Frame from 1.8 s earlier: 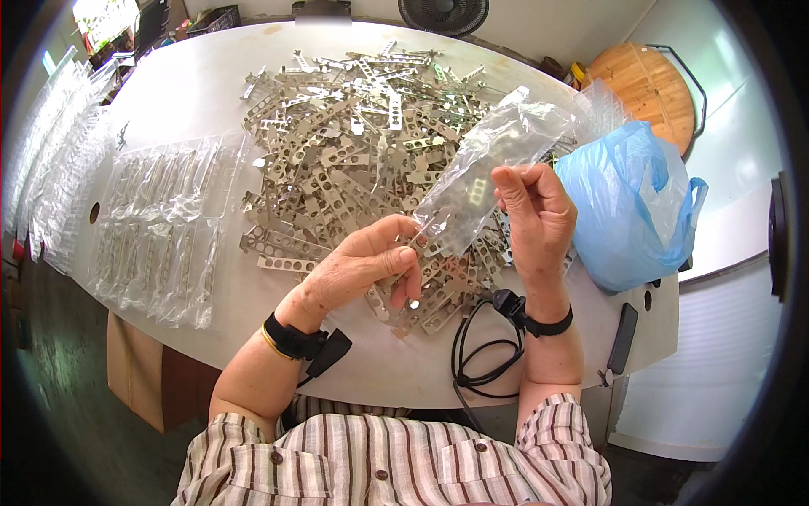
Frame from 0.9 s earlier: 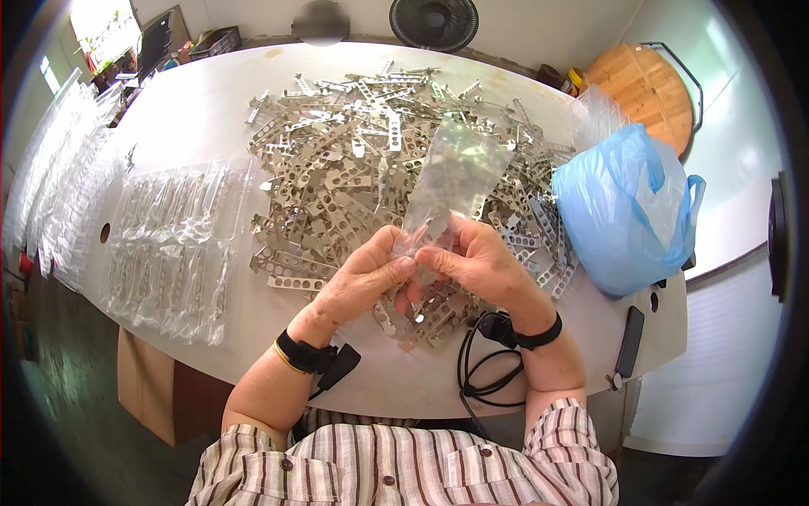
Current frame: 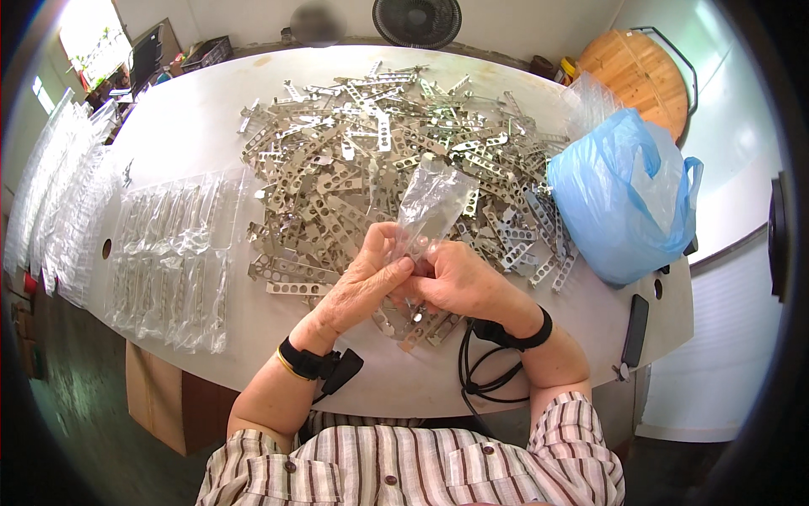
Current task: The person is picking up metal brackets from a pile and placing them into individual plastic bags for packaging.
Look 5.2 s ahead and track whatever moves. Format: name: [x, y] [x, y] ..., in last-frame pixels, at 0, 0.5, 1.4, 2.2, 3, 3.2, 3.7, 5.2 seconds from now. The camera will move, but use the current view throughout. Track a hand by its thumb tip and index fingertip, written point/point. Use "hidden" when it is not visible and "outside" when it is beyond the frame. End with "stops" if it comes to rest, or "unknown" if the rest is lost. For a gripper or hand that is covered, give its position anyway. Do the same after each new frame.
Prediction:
clear plastic bag: [425, 221] [412, 236] [410, 243] [410, 250] [409, 258] [411, 258] [407, 252] [402, 248]
left hand: [408, 258]/[410, 235] [395, 249]/[408, 247] [399, 252]/[416, 256] [400, 259]/[407, 229] [404, 256]/[411, 218] [404, 258]/[411, 220] [403, 260]/[407, 216] [394, 246]/[405, 229]
right hand: [400, 285]/[398, 283] [419, 253]/[422, 252] [420, 253]/[424, 254] [435, 256]/[421, 227] [419, 257]/[407, 246] [421, 264]/[407, 255] [430, 234]/[418, 211] [433, 243]/[432, 218]

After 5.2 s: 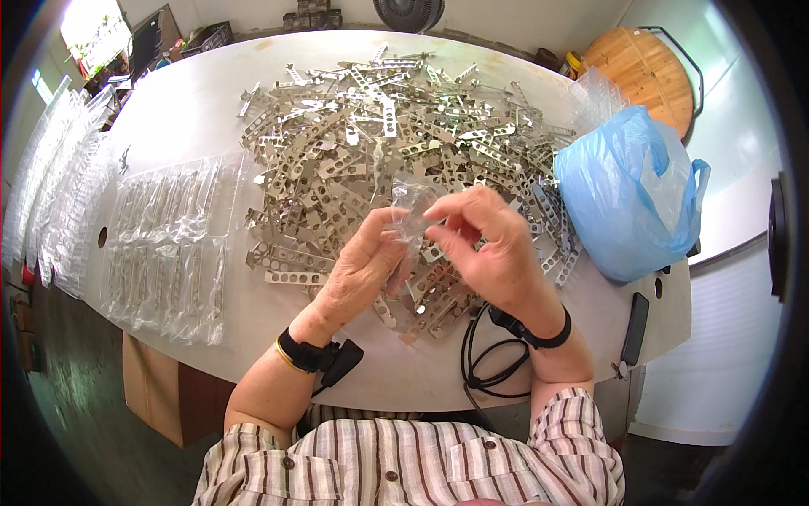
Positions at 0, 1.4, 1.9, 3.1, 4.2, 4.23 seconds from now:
clear plastic bag: [407, 238] [407, 239] [410, 240] [447, 207] [428, 209] [428, 210]
perforated metal bracket: [404, 247] [405, 246] [407, 246] [459, 197] [446, 200] [446, 200]
left hand: [399, 235]/[410, 218] [403, 244]/[413, 224] [401, 243]/[409, 224] [406, 239]/[401, 219] [373, 217]/[372, 229] [373, 218]/[371, 230]
right hand: [440, 233]/[440, 208] [435, 234]/[437, 222] [438, 237]/[444, 222] [482, 186]/[486, 182] [472, 199]/[479, 192] [473, 198]/[479, 192]

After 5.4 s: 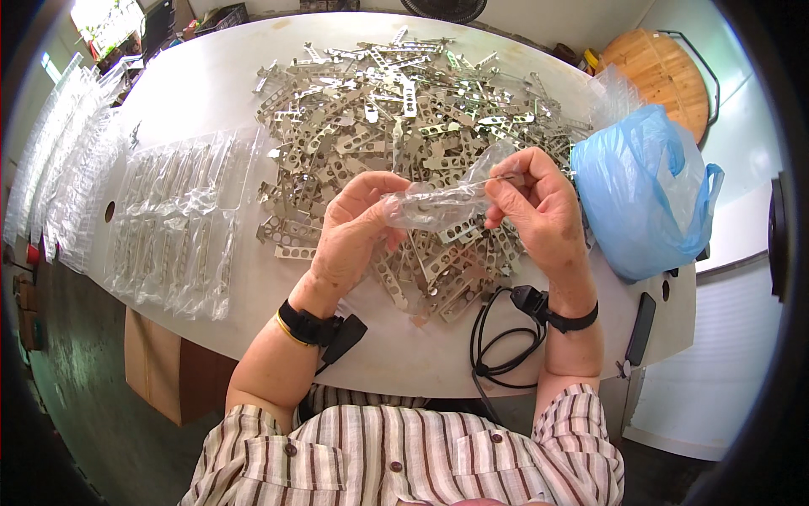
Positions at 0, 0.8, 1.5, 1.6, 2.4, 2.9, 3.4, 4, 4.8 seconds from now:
clear plastic bag: [445, 202] [439, 214] [450, 186] [448, 187] [446, 186] [442, 212] [442, 217] [436, 199] [444, 205]
perforated metal bracket: [460, 190] [456, 200] [464, 178] [463, 178] [469, 177] [459, 200] [450, 204] [443, 198] [444, 200]
left hand: [392, 199]/[398, 178] [387, 191]/[393, 190] [380, 184]/[384, 185] [382, 186]/[385, 184] [367, 187]/[369, 175] [387, 200]/[385, 167] [427, 237]/[428, 217] [412, 213]/[418, 209] [423, 217]/[427, 208]
right hand: [492, 182]/[497, 178] [486, 193]/[491, 188] [501, 169]/[507, 168] [499, 168]/[505, 167] [513, 162]/[518, 159] [490, 189]/[496, 181] [466, 201]/[472, 188] [482, 189]/[482, 186] [480, 185]/[483, 184]

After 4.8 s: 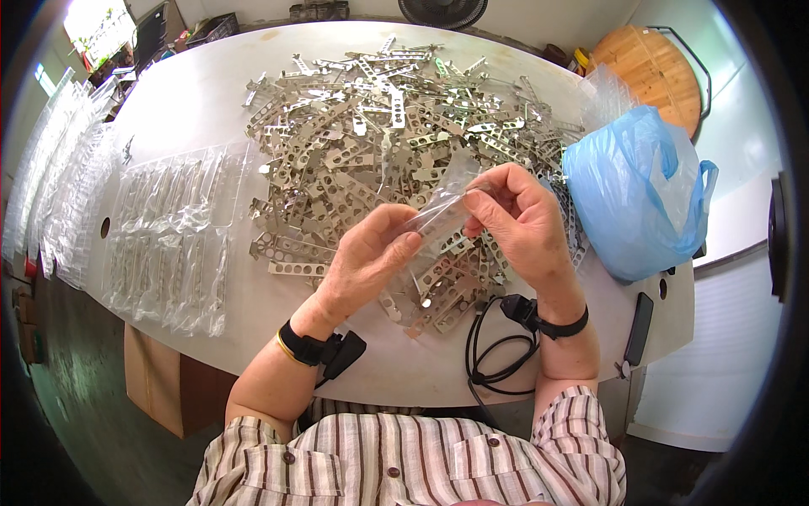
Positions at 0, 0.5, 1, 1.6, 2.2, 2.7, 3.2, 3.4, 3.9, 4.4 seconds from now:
clear plastic bag: [434, 218] [431, 221] [430, 218] [433, 218] [438, 222] [441, 221] [449, 223] [458, 221] [460, 272] [224, 164]
perforated metal bracket: [434, 213] [434, 213] [434, 212] [437, 215] [438, 219] [444, 215] [453, 217] [463, 207] [467, 258] [227, 144]
left hand: [414, 230]/[418, 220] [413, 235]/[423, 230] [410, 233]/[417, 234] [422, 241]/[421, 229] [419, 244]/[414, 245] [424, 242]/[421, 219] [422, 245]/[424, 203] [425, 245]/[432, 204] [450, 277]/[452, 261] [226, 164]/[225, 163]
right hand: [469, 197]/[473, 195] [459, 205]/[457, 200] [451, 211]/[452, 206] [461, 202]/[462, 202] [453, 214]/[459, 215] [469, 199]/[475, 203] [490, 196]/[493, 199] [506, 193]/[511, 195] [492, 247]/[497, 241] [513, 234]/[514, 193]

